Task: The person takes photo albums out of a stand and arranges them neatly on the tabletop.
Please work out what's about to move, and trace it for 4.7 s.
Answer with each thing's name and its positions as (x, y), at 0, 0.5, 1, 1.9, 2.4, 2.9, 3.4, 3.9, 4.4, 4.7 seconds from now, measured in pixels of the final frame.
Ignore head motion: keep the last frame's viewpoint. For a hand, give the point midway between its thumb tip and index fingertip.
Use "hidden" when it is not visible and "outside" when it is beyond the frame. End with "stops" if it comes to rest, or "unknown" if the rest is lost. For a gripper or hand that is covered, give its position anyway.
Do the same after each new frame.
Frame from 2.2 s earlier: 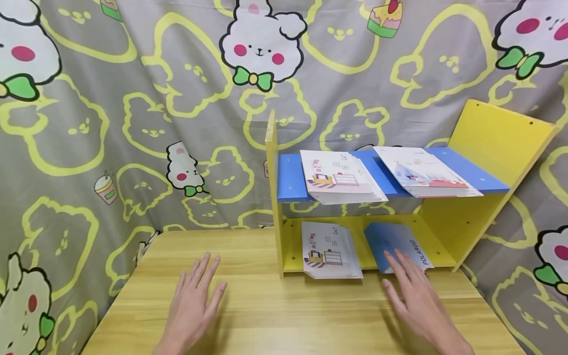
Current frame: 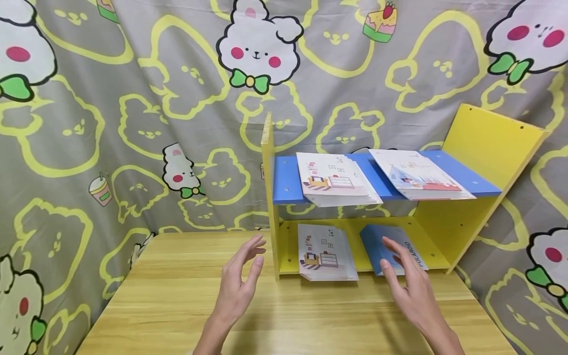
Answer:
left hand: (262, 248) (267, 246) (273, 240) (282, 227) (284, 219) (286, 211) (288, 205) (288, 200) (290, 196) (293, 193)
right hand: (386, 252) (386, 248) (386, 242) (380, 230) (383, 226) (385, 218) (382, 212) (380, 208) (379, 202) (379, 199)

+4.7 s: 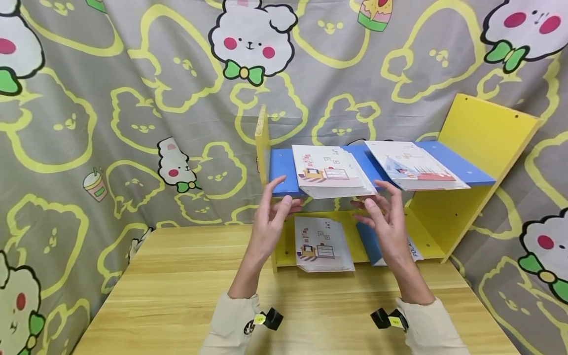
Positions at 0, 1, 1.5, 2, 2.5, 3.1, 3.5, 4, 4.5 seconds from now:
left hand: (288, 187) (297, 173) (303, 170) (306, 167) (307, 173) (305, 177) (305, 180) (305, 186) (304, 191)
right hand: (374, 191) (367, 182) (365, 177) (362, 175) (359, 177) (358, 184) (359, 186) (360, 192) (360, 195)

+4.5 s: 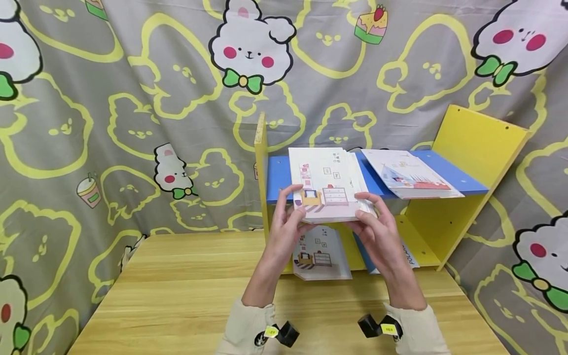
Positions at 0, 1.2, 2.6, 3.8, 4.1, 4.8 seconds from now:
stack of white illustrated photo albums: (328, 184) (331, 188) (326, 200) (317, 205) (314, 207) (308, 206)
left hand: (302, 197) (303, 210) (297, 229) (286, 237) (284, 239) (276, 238)
right hand: (357, 202) (360, 215) (355, 230) (346, 237) (344, 238) (339, 239)

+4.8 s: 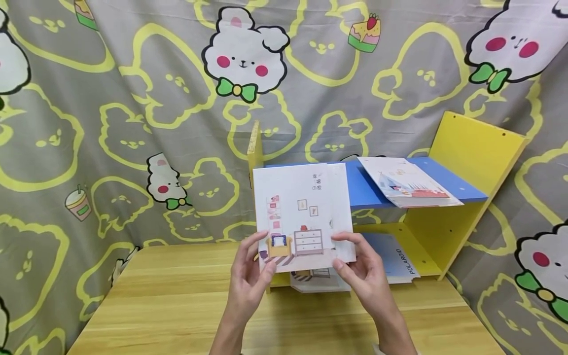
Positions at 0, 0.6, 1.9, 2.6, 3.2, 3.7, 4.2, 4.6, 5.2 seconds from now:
stack of white illustrated photo albums: (303, 216) (297, 216) (274, 211) (265, 211) (258, 211) (251, 211) (244, 211) (237, 211) (226, 211)
left hand: (270, 250) (263, 249) (240, 247) (230, 246) (223, 246) (216, 245) (208, 244) (201, 243) (191, 245)
right hand: (335, 250) (328, 250) (307, 247) (297, 247) (290, 246) (283, 246) (275, 248) (267, 249) (257, 249)

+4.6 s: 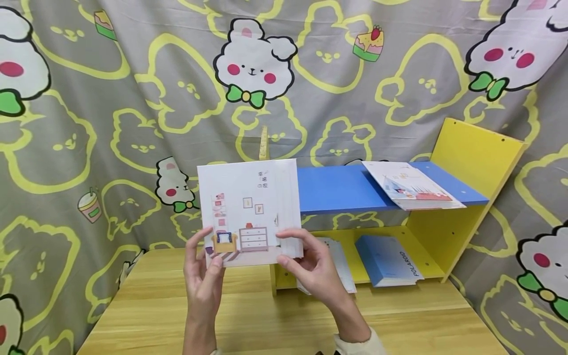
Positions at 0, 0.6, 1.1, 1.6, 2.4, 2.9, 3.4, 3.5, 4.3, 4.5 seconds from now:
stack of white illustrated photo albums: (249, 212) (239, 212) (230, 213) (225, 215) (214, 214) (212, 214) (208, 214) (208, 214) (199, 217) (198, 216)
left hand: (215, 243) (205, 244) (198, 244) (191, 245) (181, 244) (181, 243) (176, 243) (175, 243) (167, 245) (166, 245)
right hand: (279, 248) (269, 248) (260, 248) (253, 249) (242, 248) (240, 246) (234, 247) (233, 246) (224, 246) (223, 244)

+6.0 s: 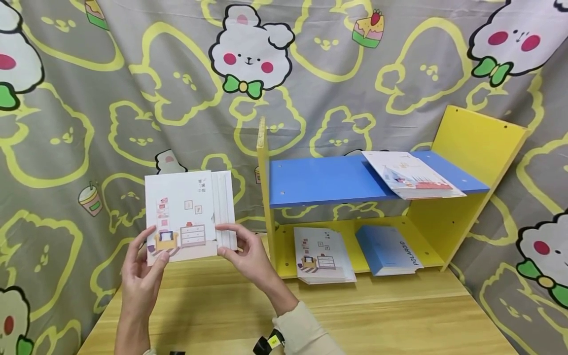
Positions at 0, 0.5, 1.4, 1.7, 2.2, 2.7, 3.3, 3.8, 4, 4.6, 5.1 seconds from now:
stack of white illustrated photo albums: (190, 216) (186, 217) (184, 218) (185, 219) (186, 220) (187, 221) (188, 222) (187, 225) (187, 226) (188, 228) (188, 231)

